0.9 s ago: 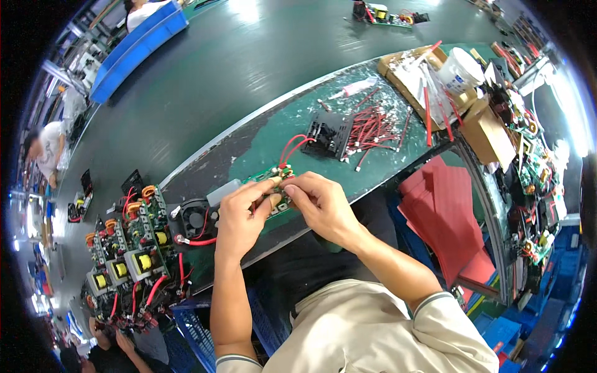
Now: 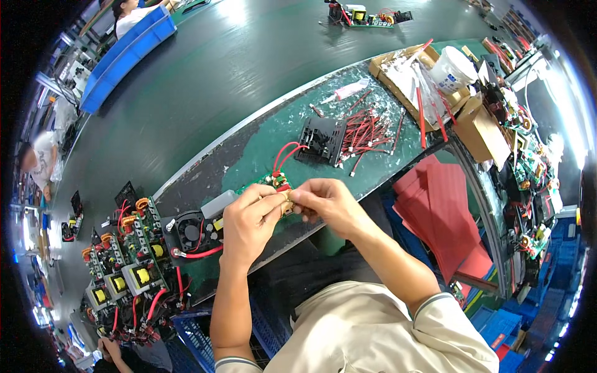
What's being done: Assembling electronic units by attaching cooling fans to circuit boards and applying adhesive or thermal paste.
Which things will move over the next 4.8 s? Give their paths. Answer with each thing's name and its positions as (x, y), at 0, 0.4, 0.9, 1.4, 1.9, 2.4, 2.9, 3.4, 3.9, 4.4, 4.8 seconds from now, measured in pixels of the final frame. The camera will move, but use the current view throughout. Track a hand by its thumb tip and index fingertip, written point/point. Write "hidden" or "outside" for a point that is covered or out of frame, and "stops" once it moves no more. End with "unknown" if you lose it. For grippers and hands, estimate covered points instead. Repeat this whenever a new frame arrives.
black plastic end panel with socket: (321, 141) (318, 139) (313, 151) (295, 155) (284, 163) (311, 164) (311, 164) (302, 154) (294, 153) (289, 154) (289, 154)
left hand: (279, 204)/(283, 192) (280, 188)/(286, 176) (289, 192)/(294, 180) (282, 192)/(288, 179) (282, 192)/(285, 182) (281, 194)/(282, 182) (282, 206)/(287, 194) (279, 183)/(282, 175) (276, 185)/(278, 176) (273, 185)/(275, 177) (272, 186)/(273, 175)
right hand: (296, 191)/(299, 202) (330, 158)/(335, 164) (314, 186)/(313, 162) (304, 184)/(301, 173) (306, 190)/(301, 165) (322, 191)/(336, 196) (302, 201)/(303, 212) (296, 184)/(297, 172) (302, 180)/(301, 157) (300, 186)/(299, 157) (301, 180)/(299, 155)

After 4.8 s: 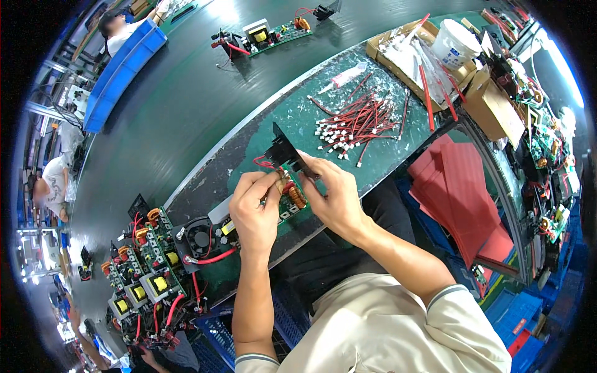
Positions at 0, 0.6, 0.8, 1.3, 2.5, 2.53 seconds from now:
black plastic end panel with socket: (287, 152) (290, 142) (285, 139) stops
long red applicator stick: (427, 98) (427, 98) (427, 98) (427, 98) (463, 77) (463, 77)
left hand: (276, 185)/(275, 175) (280, 177)/(276, 166) (270, 209)/(246, 175) (275, 223)/(246, 195) (280, 238)/(262, 226) (279, 238)/(262, 227)
right hand: (305, 176)/(299, 151) (302, 167)/(304, 154) (312, 177)/(321, 175) (348, 202)/(351, 195) (435, 70)/(434, 64) (436, 68)/(434, 62)

